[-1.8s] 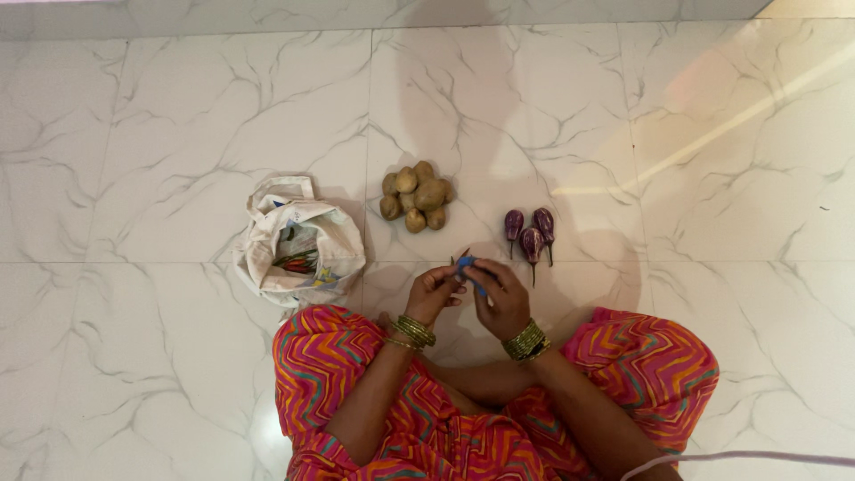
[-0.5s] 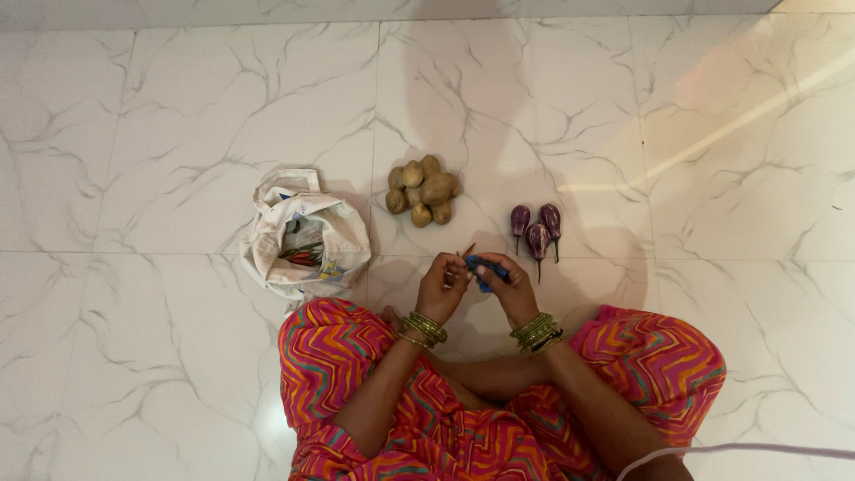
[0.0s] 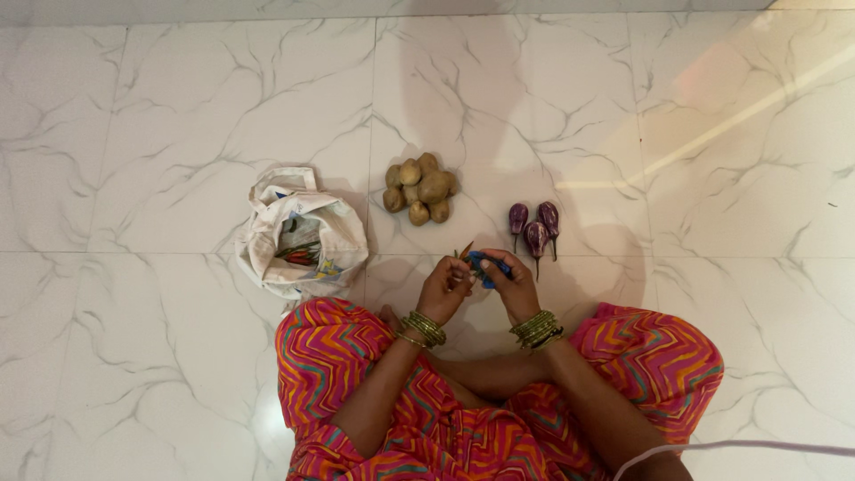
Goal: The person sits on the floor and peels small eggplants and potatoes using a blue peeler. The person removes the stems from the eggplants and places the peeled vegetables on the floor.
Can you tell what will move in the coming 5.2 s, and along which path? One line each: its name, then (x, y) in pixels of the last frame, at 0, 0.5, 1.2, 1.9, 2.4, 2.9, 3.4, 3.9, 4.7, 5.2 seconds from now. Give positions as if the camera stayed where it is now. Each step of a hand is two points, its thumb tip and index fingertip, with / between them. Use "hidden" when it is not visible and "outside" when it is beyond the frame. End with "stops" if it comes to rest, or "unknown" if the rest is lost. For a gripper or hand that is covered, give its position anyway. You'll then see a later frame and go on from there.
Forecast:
blue cloth: (488, 269) (483, 270) (514, 250) (502, 258) (497, 261) (493, 261) (493, 262) (482, 259) (484, 275) (503, 256)
small green chili: (476, 273) (471, 277) (447, 259) (441, 277) stops
slender green chili: hidden hidden hidden hidden hidden (295, 252) (304, 228) (450, 261) (461, 267) (456, 262)
left hand: (473, 277)/(467, 270) (475, 280)/(467, 272) (455, 259)/(448, 253) (413, 238)/(413, 230) (289, 262)/(293, 253) (294, 253)/(292, 251) (315, 230)/(311, 224) (460, 265)/(456, 263) (463, 264)/(464, 261) (462, 264)/(465, 269)
right hand: (485, 263)/(481, 253) (482, 266)/(476, 258) (512, 245)/(513, 233) (501, 252)/(502, 241) (497, 258)/(497, 246) (492, 256)/(492, 245) (490, 257)/(489, 247) (479, 264)/(474, 249) (479, 262)/(475, 255) (493, 255)/(494, 242)

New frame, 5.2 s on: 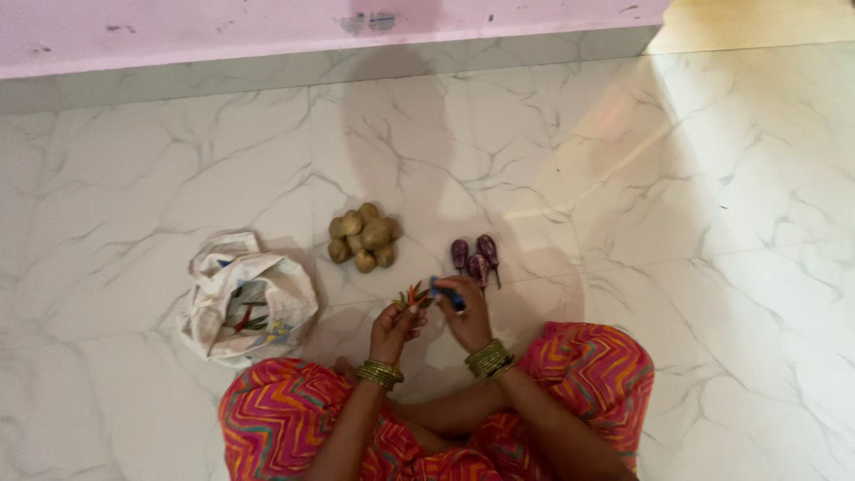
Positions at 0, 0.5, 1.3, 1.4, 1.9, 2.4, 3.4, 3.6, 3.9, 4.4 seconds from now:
blue cloth: (446, 294) (438, 293) (424, 308) (427, 308) (433, 305) (444, 293) (407, 306) (409, 299) (410, 293) (405, 301)
slender green chili: (405, 305) (410, 296) (408, 313) (410, 313) (421, 314) (413, 301) hidden hidden hidden hidden
left hand: (411, 306)/(415, 310) (413, 309)/(416, 305) (417, 317)/(421, 320) (419, 319)/(423, 322) (424, 322)/(430, 317) (412, 306)/(414, 306) (408, 305)/(416, 300) (409, 305)/(417, 299) (409, 307)/(418, 298) (405, 307)/(416, 291)
right hand: (437, 294)/(436, 282) (445, 303)/(439, 283) (423, 314)/(414, 304) (424, 314)/(417, 303) (434, 312)/(427, 301) (446, 297)/(442, 281) (418, 317)/(405, 310) (421, 310)/(407, 302) (423, 303)/(410, 295) (417, 312)/(403, 305)

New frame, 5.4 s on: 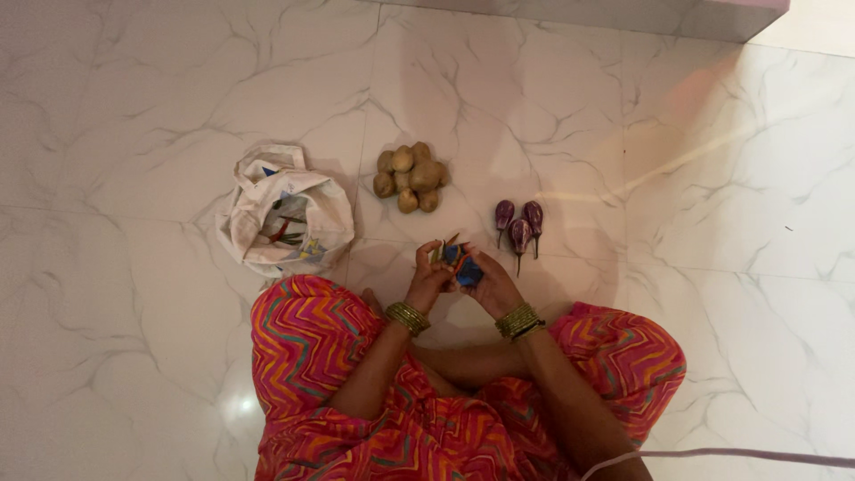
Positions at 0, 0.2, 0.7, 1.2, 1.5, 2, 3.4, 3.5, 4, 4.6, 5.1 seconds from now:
left hand: (450, 269)/(439, 242) (450, 269)/(439, 241) (451, 271)/(443, 240) (451, 269)/(442, 238) (450, 269)/(443, 237) (448, 268)/(442, 238) (448, 261)/(450, 256) (448, 260)/(451, 258) (455, 266)/(460, 267) stops
right hand: (478, 253)/(463, 250) (458, 265)/(455, 255) (461, 262)/(458, 255) (465, 257)/(462, 254) (466, 259)/(461, 252) (465, 259)/(462, 252) (492, 239)/(470, 244) (483, 244)/(466, 244) (464, 256)/(464, 253) stops

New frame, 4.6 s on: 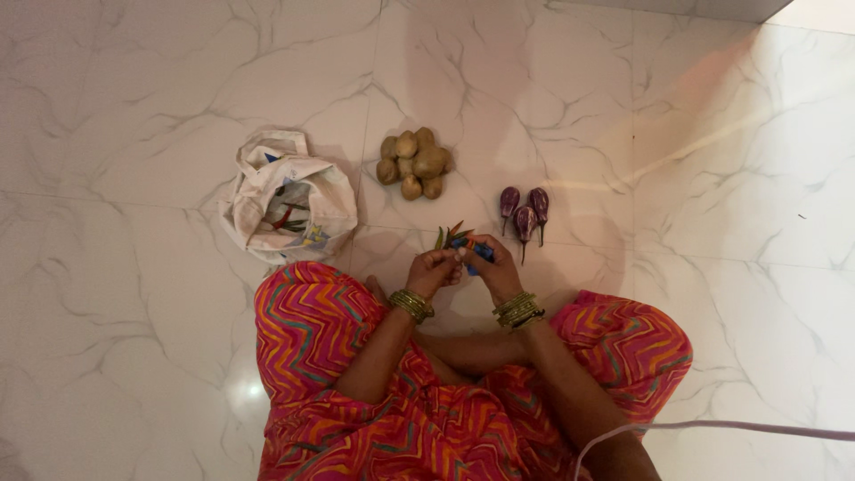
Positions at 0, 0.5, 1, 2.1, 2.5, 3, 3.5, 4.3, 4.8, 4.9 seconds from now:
blue cloth: (476, 254) (477, 251) (499, 240) (493, 244) (492, 246) (494, 241) (519, 219) (489, 241) stops
left hand: (457, 255)/(460, 257) (459, 256)/(463, 257) (445, 247)/(446, 246) (456, 253)/(448, 244) (484, 314)/(476, 315) (529, 389)/(529, 376) (503, 317)/(504, 311) (415, 256)/(409, 245) (284, 213)/(286, 209) (282, 216)/(284, 214)
right hand: (464, 249)/(464, 242) (468, 247)/(469, 240) (502, 228)/(500, 228) (499, 232)/(496, 232) (497, 233)/(494, 233) (505, 228)/(500, 227) (532, 207)/(529, 206) (492, 228)/(489, 224) (492, 233)/(489, 232) (492, 232)/(489, 232)

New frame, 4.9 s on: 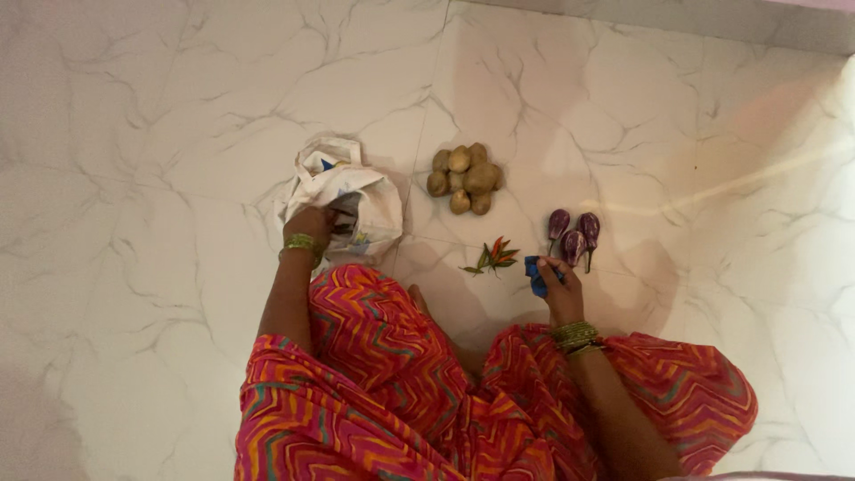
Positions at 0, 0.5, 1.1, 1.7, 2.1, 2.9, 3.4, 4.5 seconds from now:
blue cloth: (537, 274) (543, 264) (527, 267) (517, 274) (517, 271) (537, 262) (531, 269) (519, 264)
long red chili: (335, 220) (412, 201) (510, 262) hidden hidden (488, 237) stops
dark green chili: hidden hidden (349, 223) (349, 223) (349, 223) (349, 223) (346, 219) (507, 247)
left hand: (330, 222)/(331, 220) (406, 210)/(406, 205) (503, 264)/(514, 255) (499, 270)/(515, 254) (502, 271)/(517, 257) (468, 252)/(468, 231) (348, 223)/(351, 213) (499, 255)/(506, 243)
right hand: (543, 261)/(538, 260) (535, 264)/(542, 250) (534, 273)/(533, 260) (523, 280)/(517, 268) (523, 280)/(516, 270) (536, 266)/(538, 253) (531, 273)/(530, 257) (524, 272)/(521, 261)

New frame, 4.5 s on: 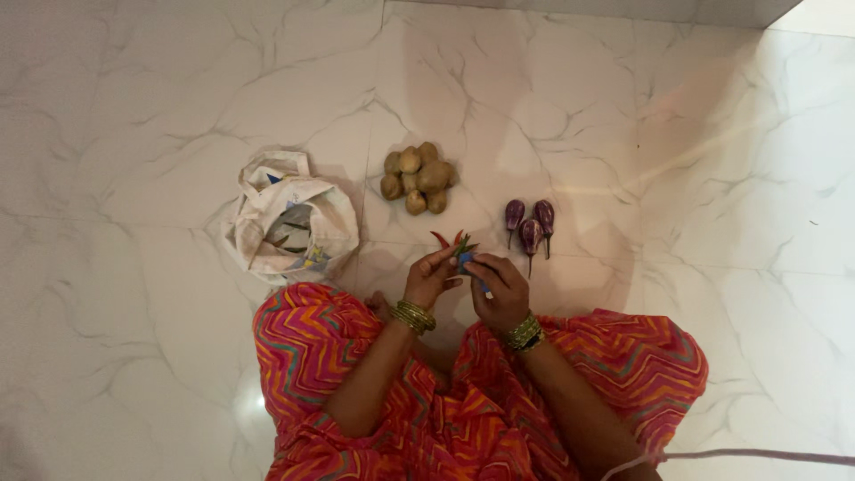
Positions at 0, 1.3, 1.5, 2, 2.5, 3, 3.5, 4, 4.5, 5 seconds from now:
blue cloth: (469, 266) (461, 258) (471, 253) (466, 256) (466, 257) (473, 252) (477, 250) (492, 251) (475, 260) (477, 262)
left hand: (453, 258)/(459, 245) (457, 265)/(467, 256) (458, 264)/(467, 254) (455, 261)/(467, 246) (457, 264)/(470, 246) (459, 268)/(468, 242) (462, 269)/(468, 244) (461, 263)/(465, 245) (465, 266)/(464, 264) (465, 265)/(467, 263)
right hand: (475, 273)/(470, 262) (474, 273)/(463, 264) (482, 264)/(472, 253) (476, 273)/(465, 265) (478, 273)/(468, 263) (483, 264)/(473, 252) (487, 263)/(478, 249) (492, 253)/(493, 237) (470, 264)/(463, 250) (476, 259)/(471, 251)

